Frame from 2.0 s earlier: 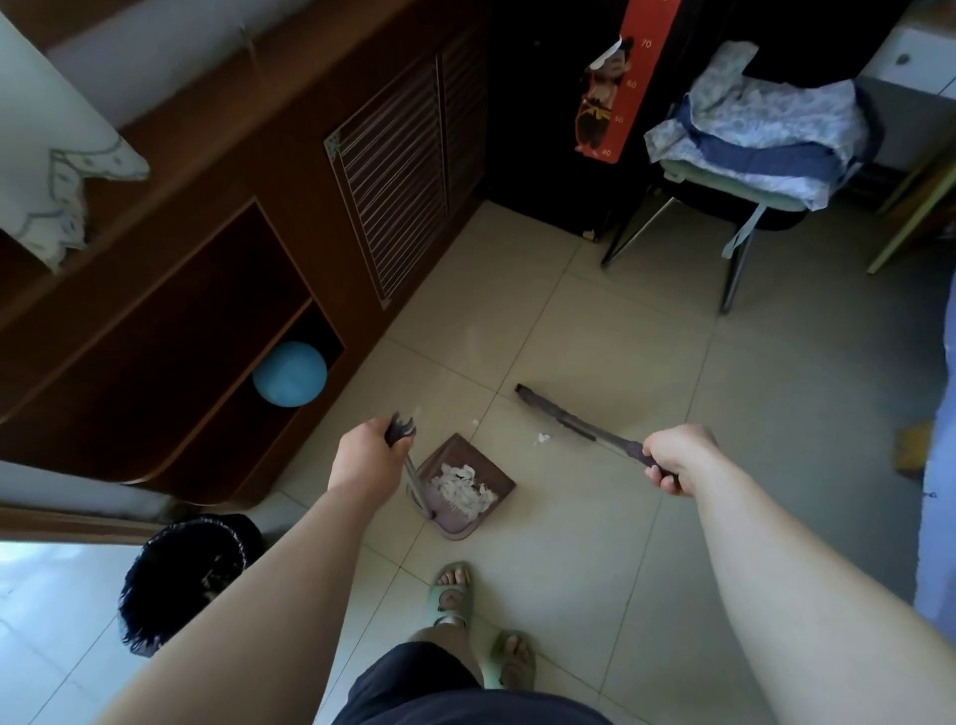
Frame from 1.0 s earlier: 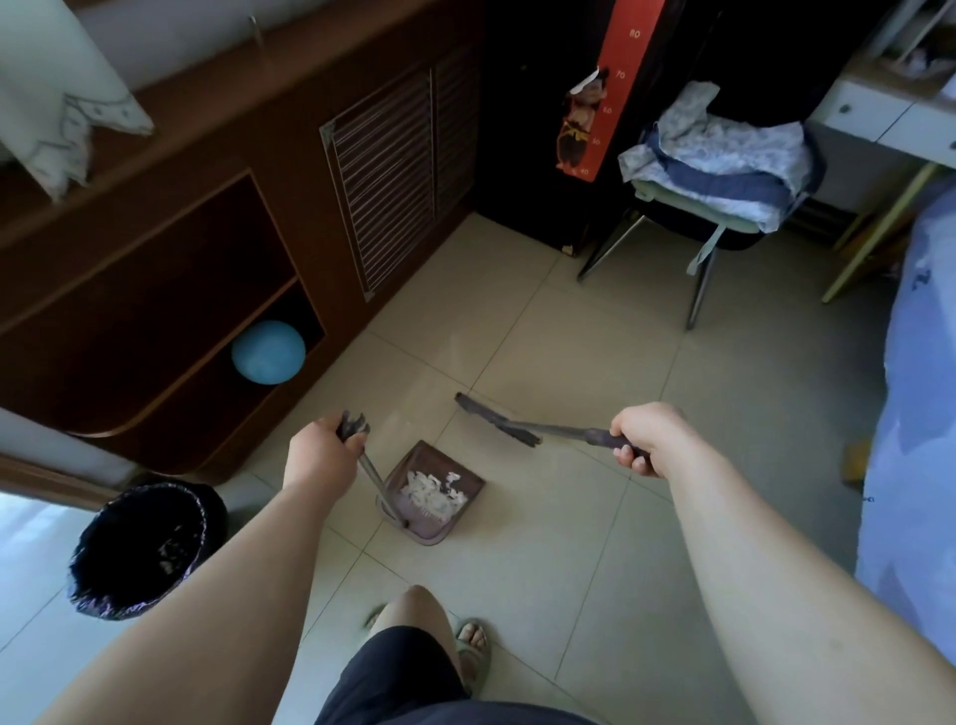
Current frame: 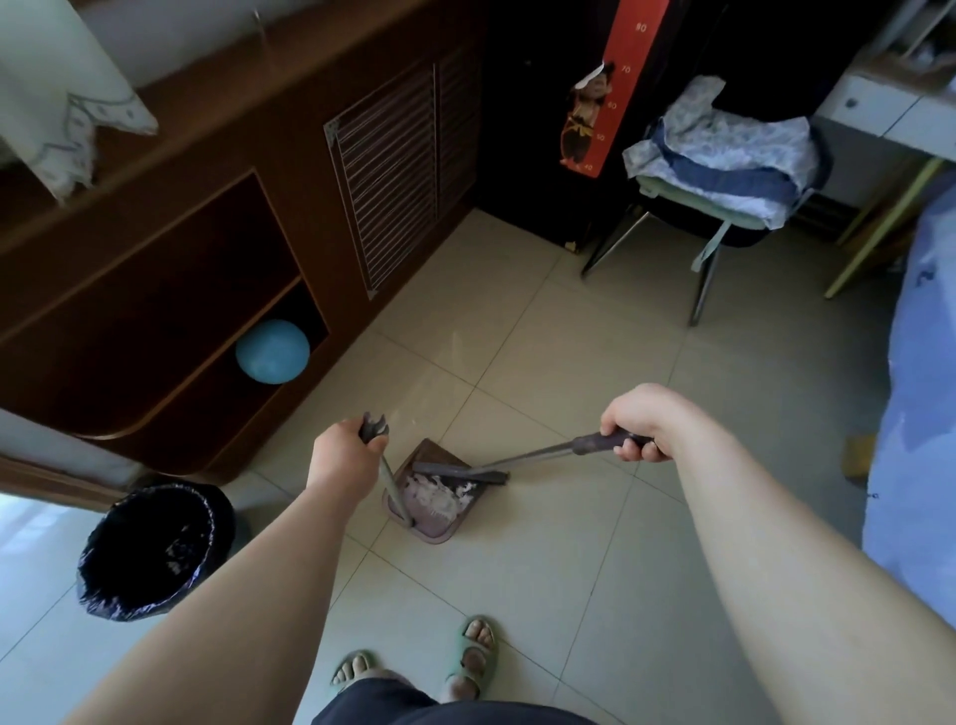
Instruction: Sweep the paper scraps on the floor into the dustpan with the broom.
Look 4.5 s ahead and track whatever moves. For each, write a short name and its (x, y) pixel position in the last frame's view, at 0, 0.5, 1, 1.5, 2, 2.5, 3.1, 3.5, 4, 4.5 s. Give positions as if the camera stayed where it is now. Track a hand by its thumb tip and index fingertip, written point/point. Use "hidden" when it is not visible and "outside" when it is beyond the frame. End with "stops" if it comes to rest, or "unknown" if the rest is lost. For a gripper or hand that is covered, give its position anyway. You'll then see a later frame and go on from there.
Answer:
long-handled purple dustpan: (429, 490) (389, 502) (346, 512) (339, 503) (346, 518) (346, 530) (327, 550) (290, 553) (193, 588) (96, 704)
broom with gray handle: (515, 459) (476, 423) (451, 402) (442, 427) (442, 424) (432, 481) (436, 451) (428, 426) (319, 450) (219, 527)
pile of white paper scraps: (436, 498) (401, 504) (355, 514) (348, 507) (353, 521) (355, 534) (338, 549) (301, 554) (207, 589) (110, 703)
left hand: (379, 432)/(369, 427) (309, 460)/(306, 466) (272, 469)/(267, 473) (269, 466)/(262, 464) (278, 470)/(273, 474) (283, 479)/(278, 484) (239, 500)/(238, 512) (193, 507)/(188, 520) (66, 568)/(63, 579) outside
right hand: (615, 431)/(613, 430) (561, 407)/(555, 405) (521, 407)/(518, 403) (497, 440)/(496, 442) (521, 421)/(528, 420) (516, 452)/(511, 453) (523, 421)/(516, 424) (490, 439)/(482, 433) (365, 471)/(354, 470) (277, 542)/(291, 556)

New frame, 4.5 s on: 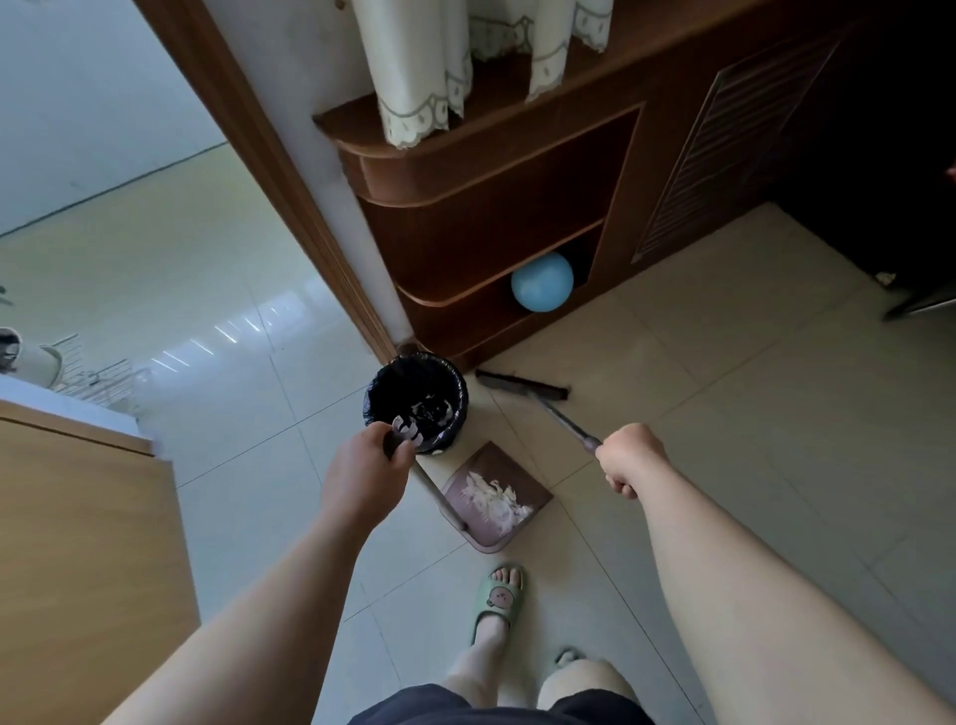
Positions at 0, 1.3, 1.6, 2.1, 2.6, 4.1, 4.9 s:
long-handled purple dustpan: (485, 498) outside outside outside outside outside outside
broom with gray handle: (553, 411) (467, 716) (476, 717) outside outside (137, 724) outside
pile of white paper scraps: (494, 502) outside outside outside outside outside outside
left hand: (401, 439)/(399, 452) (204, 685)/(187, 713) (166, 705)/(160, 718) (163, 712)/(159, 710) outside outside outside
right hand: (596, 447)/(607, 464) outside outside outside outside outside outside

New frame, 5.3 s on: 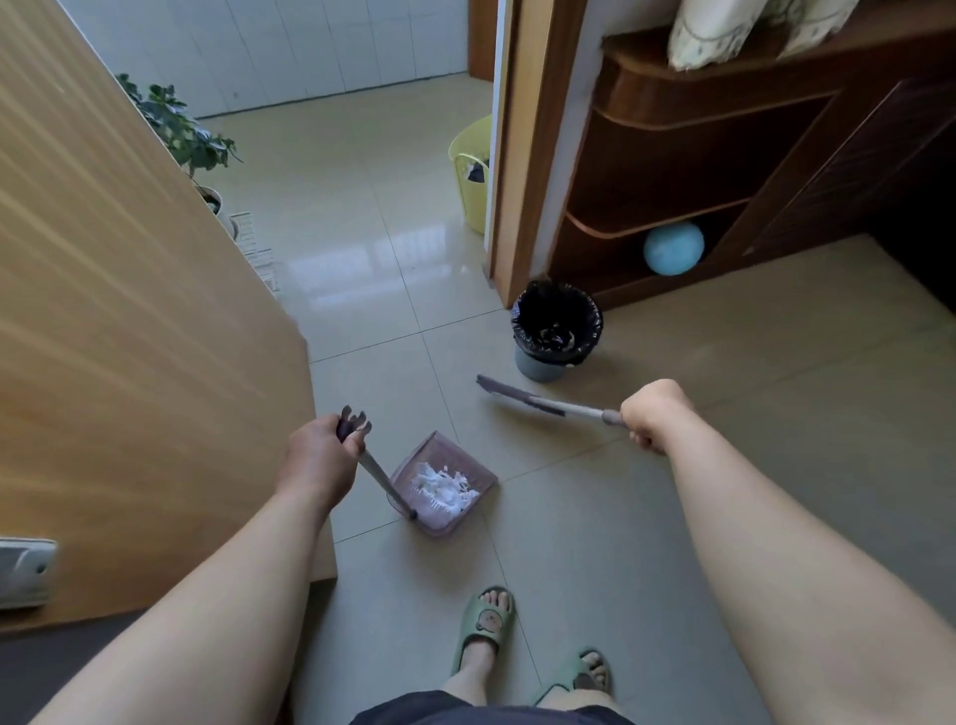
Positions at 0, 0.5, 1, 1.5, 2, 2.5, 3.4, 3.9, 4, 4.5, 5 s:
long-handled purple dustpan: (433, 484) (446, 500) (459, 502) (472, 538) (483, 590) (444, 580) (441, 535) (530, 489) (538, 486) (578, 485) (686, 488)
broom with gray handle: (559, 407) (530, 468) (585, 439) (590, 528) (597, 556) (626, 508) (580, 508) (659, 460) (647, 475) (696, 471) (794, 468)
pile of white paper scraps: (444, 489) (452, 510) (470, 512) (483, 552) (496, 597) (456, 588) (451, 549) (540, 499) (547, 496) (590, 498) (699, 498)
left hand: (357, 426)/(350, 438) (392, 433)/(387, 441) (406, 429)/(398, 440) (422, 457)/(420, 465) (402, 494)/(401, 499) (366, 467)/(360, 476) (398, 434)/(390, 441) (474, 418)/(470, 426) (485, 417)/(479, 424) (531, 404)/(523, 415) (621, 377)/(609, 390)
right hand: (618, 420)/(631, 428) (621, 440)/(625, 440) (661, 436)/(692, 433) (665, 550)/(658, 560) (726, 576)/(723, 596) (699, 545)/(703, 557) (703, 535)/(695, 544) (707, 505)/(712, 517) (704, 510)/(711, 524) (815, 486)/(805, 489) (875, 510)/(897, 515)

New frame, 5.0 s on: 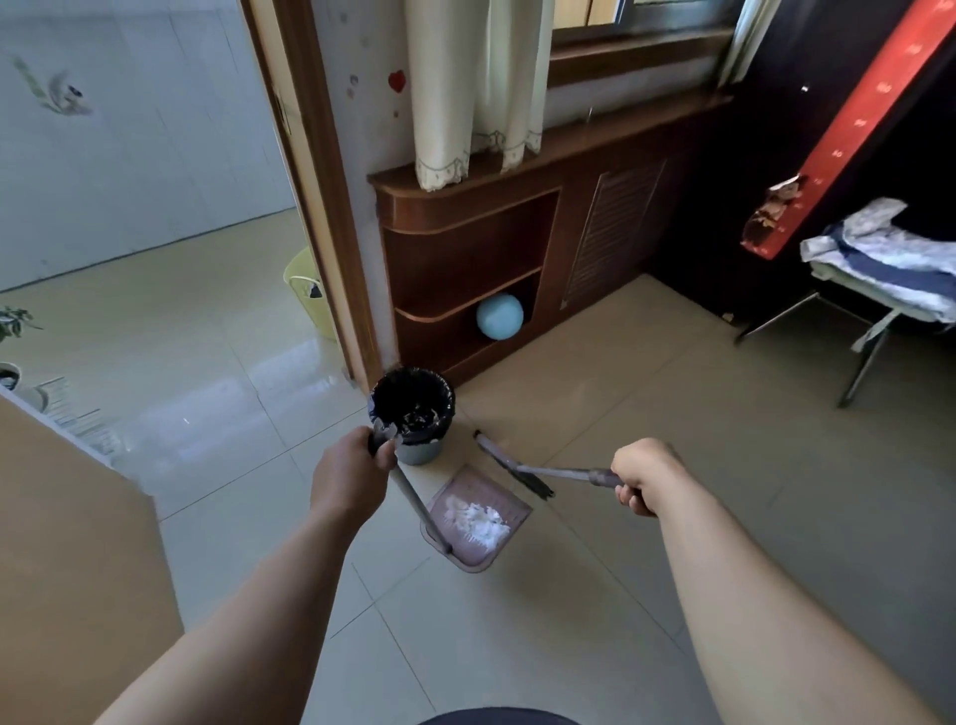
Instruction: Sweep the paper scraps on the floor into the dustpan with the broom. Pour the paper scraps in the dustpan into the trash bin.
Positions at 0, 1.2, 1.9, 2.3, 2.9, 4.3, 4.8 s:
long-handled purple dustpan: (466, 519) (451, 399) (370, 456) (301, 562) (242, 592) (262, 573) (271, 538)
broom with gray handle: (550, 472) (522, 371) (493, 416) (468, 492) (387, 519) (396, 504) (437, 508)
pile of white paper scraps: (478, 523) (459, 404) (383, 459) (316, 566) (255, 597) (270, 580) (285, 544)
left hand: (387, 440)/(384, 454) (355, 282)/(325, 279) (239, 326)/(211, 321) (195, 413)/(170, 417) (176, 501)/(168, 503) (207, 474)/(196, 484) (184, 393)/(162, 401)
right hand: (610, 485)/(617, 485) (585, 399)/(587, 402) (559, 445)/(549, 447) (525, 521)/(513, 520) (440, 544)/(435, 543) (472, 489)/(461, 496) (497, 486)/(488, 493)

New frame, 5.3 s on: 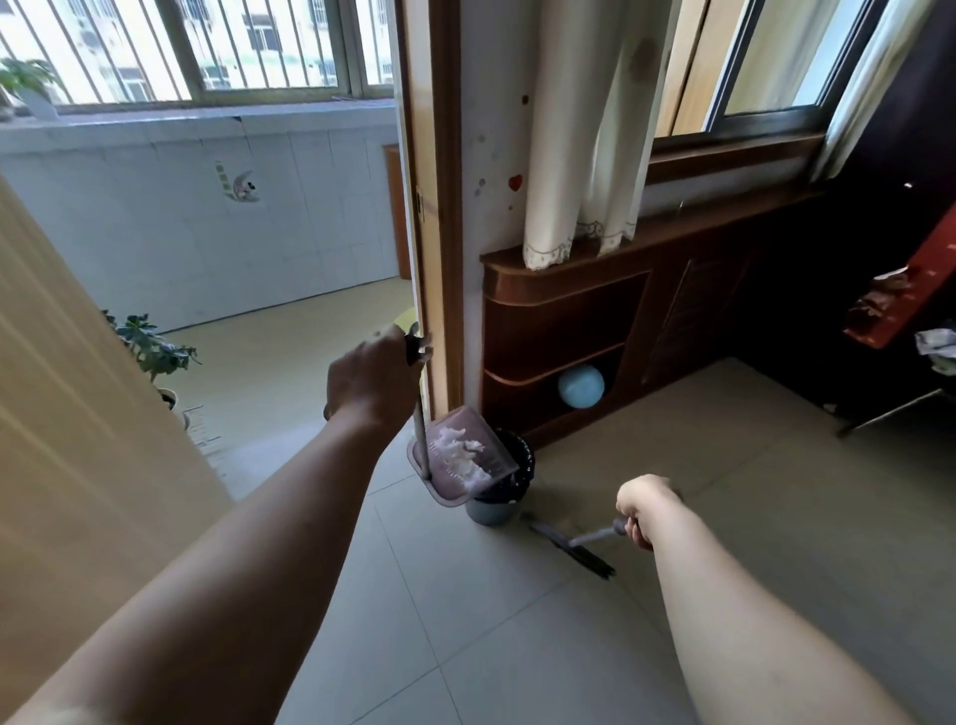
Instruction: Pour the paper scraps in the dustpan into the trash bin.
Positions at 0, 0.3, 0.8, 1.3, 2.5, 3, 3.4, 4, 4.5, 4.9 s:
long-handled purple dustpan: (456, 456) (474, 426) (480, 427) (491, 424) (529, 428) (527, 428) (519, 419) (504, 411) (494, 415) (489, 411)
broom with gray handle: (589, 538) (604, 496) (601, 427) (565, 426) (623, 434) (609, 442) (606, 424) (599, 417) (581, 432) (574, 416)
pile of white paper scraps: (462, 454) (471, 428) (481, 424) (493, 428) (525, 433) (521, 438) (514, 432) (505, 431) (508, 449) (497, 438)
left hand: (418, 352)/(396, 346) (462, 349)/(450, 340) (488, 350)/(486, 341) (504, 362)/(495, 351) (536, 381)/(527, 373) (527, 383)/(525, 375) (522, 360)/(524, 359) (513, 351)/(515, 345) (503, 347)/(505, 342) (500, 346)/(504, 344)
right hand: (633, 523)/(625, 521) (660, 494)/(658, 489) (681, 443)/(678, 446) (634, 440)/(634, 444) (667, 465)/(657, 460) (667, 474)/(655, 470) (659, 460)/(654, 455) (659, 446)/(652, 446) (645, 458)/(640, 460) (635, 445)/(627, 446)

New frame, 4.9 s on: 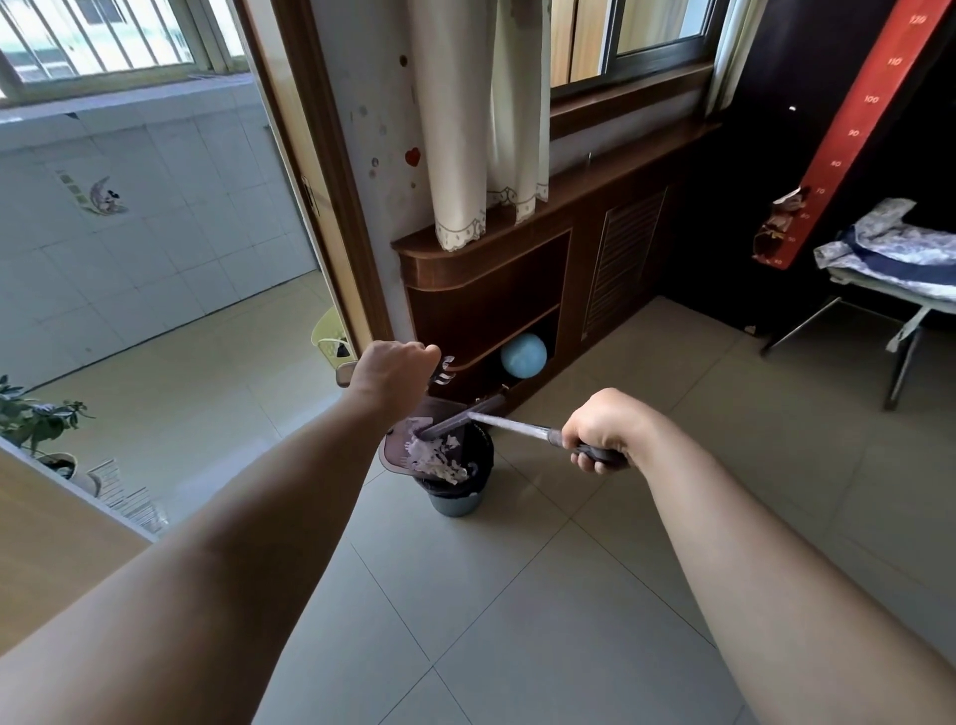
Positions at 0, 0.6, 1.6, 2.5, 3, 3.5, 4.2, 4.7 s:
long-handled purple dustpan: (420, 435) (415, 433) (410, 418) (416, 416) (409, 426) (409, 429) (391, 427) (381, 430)
broom with gray handle: (511, 426) (516, 432) (502, 417) (500, 424) (533, 440) (515, 439) (520, 429) (511, 431)
pile of white paper scraps: (436, 459) (459, 464) stops
left hand: (419, 360)/(423, 356) (412, 357)/(417, 351) (406, 343)/(411, 336) (417, 338)/(420, 329) (411, 349)/(417, 336) (405, 346)/(412, 337) (391, 335)/(394, 323) (384, 331)/(383, 319)
right hand: (580, 446)/(571, 448) (582, 451)/(575, 452) (583, 441)/(570, 443) (577, 448)/(564, 446) (606, 453)/(597, 455) (589, 454)/(589, 456) (585, 444)/(582, 447) (576, 459)/(572, 456)

